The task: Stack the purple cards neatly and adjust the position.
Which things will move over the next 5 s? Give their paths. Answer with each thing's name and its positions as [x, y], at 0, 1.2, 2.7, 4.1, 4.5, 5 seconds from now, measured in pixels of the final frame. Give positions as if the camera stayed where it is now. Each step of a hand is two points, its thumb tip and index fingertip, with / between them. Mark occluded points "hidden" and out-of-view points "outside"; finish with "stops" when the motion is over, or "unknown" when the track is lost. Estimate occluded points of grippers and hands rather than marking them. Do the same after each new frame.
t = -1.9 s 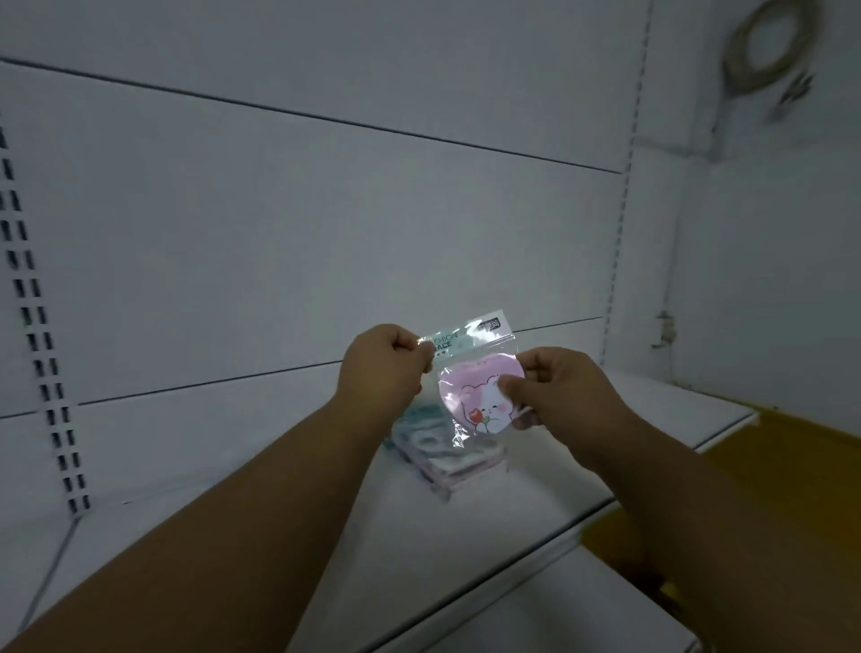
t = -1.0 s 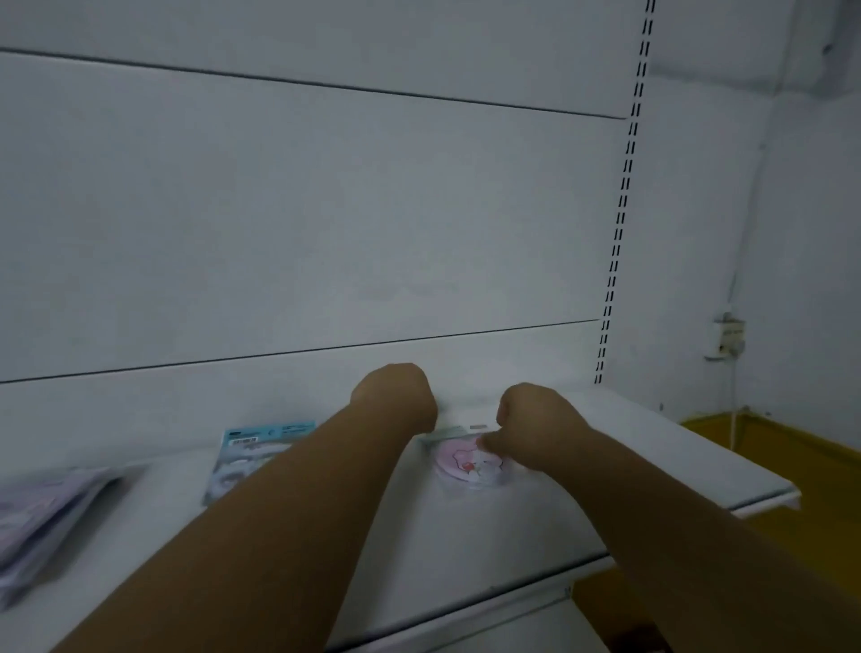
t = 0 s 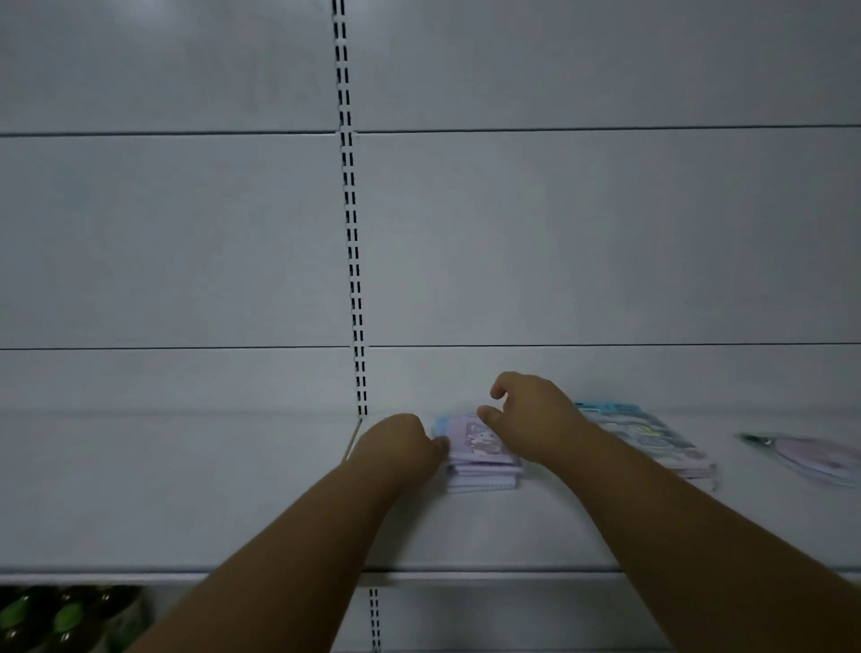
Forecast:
stack of purple card packets: [479, 451] [470, 435] [469, 453] stops
left hand: [444, 437]/[420, 456] [470, 434]/[464, 406] [454, 440]/[432, 455] [447, 486]/[421, 489] [443, 481]/[422, 488] [435, 463]/[418, 481]
right hand: [480, 402]/[495, 390] [474, 405]/[477, 401] [472, 429]/[492, 448] [497, 491]/[516, 497] [502, 490]/[516, 497] [502, 474]/[514, 484]

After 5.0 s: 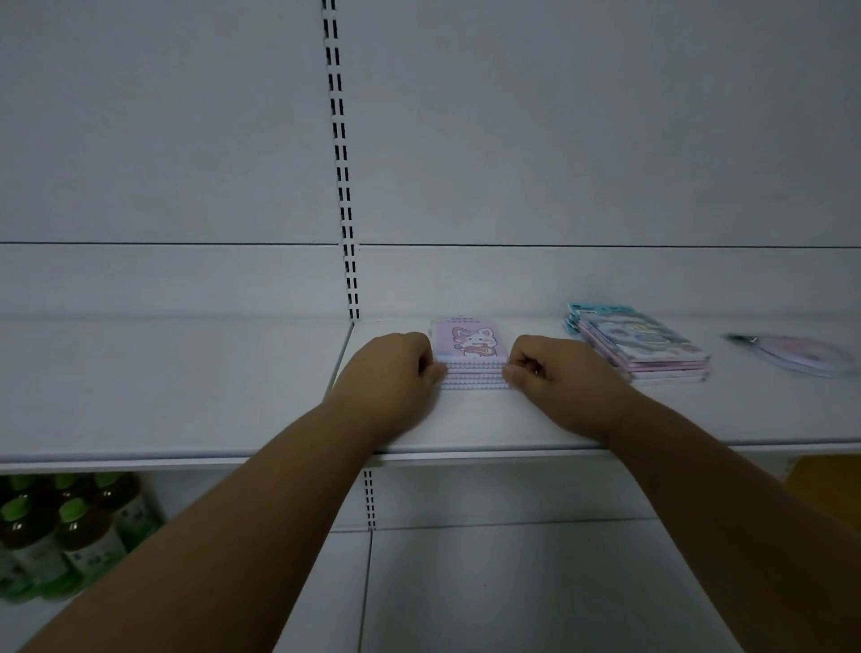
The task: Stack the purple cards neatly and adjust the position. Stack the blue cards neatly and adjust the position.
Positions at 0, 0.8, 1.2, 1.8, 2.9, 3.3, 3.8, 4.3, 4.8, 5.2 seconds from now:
stack of blue card packets: [639, 343] [639, 343] [639, 343] [645, 341] [651, 323] [660, 326] [643, 319] [622, 353] [633, 350] [628, 349]
left hand: [437, 357]/[421, 374] [450, 375]/[423, 377] [444, 363]/[420, 376] [635, 329]/[607, 336] [662, 341]/[644, 310] [654, 350]/[654, 320] [637, 339]/[625, 317] [614, 335]/[593, 352] [617, 379]/[590, 382] [610, 377]/[595, 381]
right hand: [506, 366]/[517, 376] [500, 377]/[519, 380] [504, 368]/[523, 380] [700, 317]/[711, 334] [688, 334]/[680, 312] [699, 351]/[692, 322] [680, 337]/[678, 326] [650, 339]/[674, 354] [685, 388]/[706, 388] [679, 383]/[700, 388]

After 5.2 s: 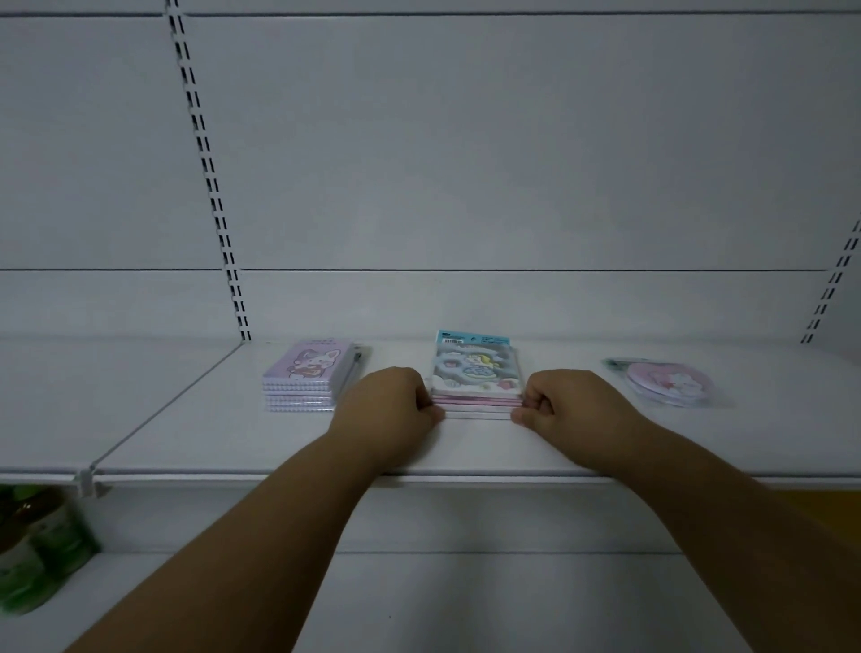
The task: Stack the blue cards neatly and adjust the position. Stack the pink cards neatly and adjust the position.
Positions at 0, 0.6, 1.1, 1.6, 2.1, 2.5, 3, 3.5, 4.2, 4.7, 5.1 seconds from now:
stack of blue card packets: [476, 374] [476, 374] [478, 374] [476, 374] [475, 375] [475, 373] [476, 376] [475, 376] [501, 379] [454, 376] [454, 376]
left hand: [442, 403]/[426, 407] [433, 383]/[419, 394] [440, 393]/[426, 400] [437, 396]/[426, 400] [437, 396]/[422, 400] [444, 381]/[420, 394] [426, 343]/[420, 349] [438, 348]/[430, 346] [482, 337]/[463, 351] [612, 342]/[592, 350] [642, 371]/[619, 368]
right hand: [510, 410]/[532, 415] [513, 393]/[527, 405] [512, 393]/[535, 408] [516, 402]/[534, 412] [517, 408]/[526, 413] [515, 396]/[534, 403] [531, 349]/[529, 378] [508, 355]/[512, 369] [554, 334]/[571, 373] [691, 358]/[705, 374] [672, 361]/[699, 379]

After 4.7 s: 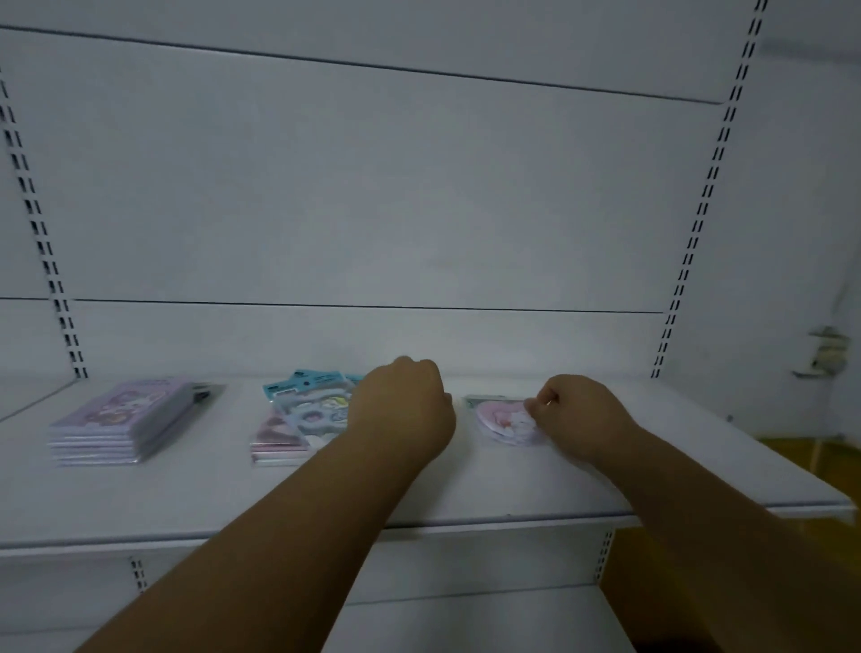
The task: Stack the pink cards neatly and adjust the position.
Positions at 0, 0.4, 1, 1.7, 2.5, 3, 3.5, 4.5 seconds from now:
pink cartoon card packet: [506, 419] [506, 419] [510, 426] [513, 429] [510, 432] [520, 429] stops
stack of blue card packets: [307, 416] [307, 416] [307, 416] [307, 416] [307, 416] [339, 410] stops
left hand: [445, 383]/[426, 391] [483, 410]/[467, 406] [495, 434]/[480, 418] [501, 444]/[486, 433] [494, 443]/[484, 427] [329, 440]/[299, 408] [279, 436]/[265, 414] [267, 437]/[266, 419]
right hand: [528, 396]/[541, 411] [516, 399]/[539, 416] [541, 439]/[545, 431] [553, 445]/[553, 440] [545, 438]/[547, 431] [375, 431]/[377, 416] [344, 446]/[349, 435] [353, 442]/[349, 435]

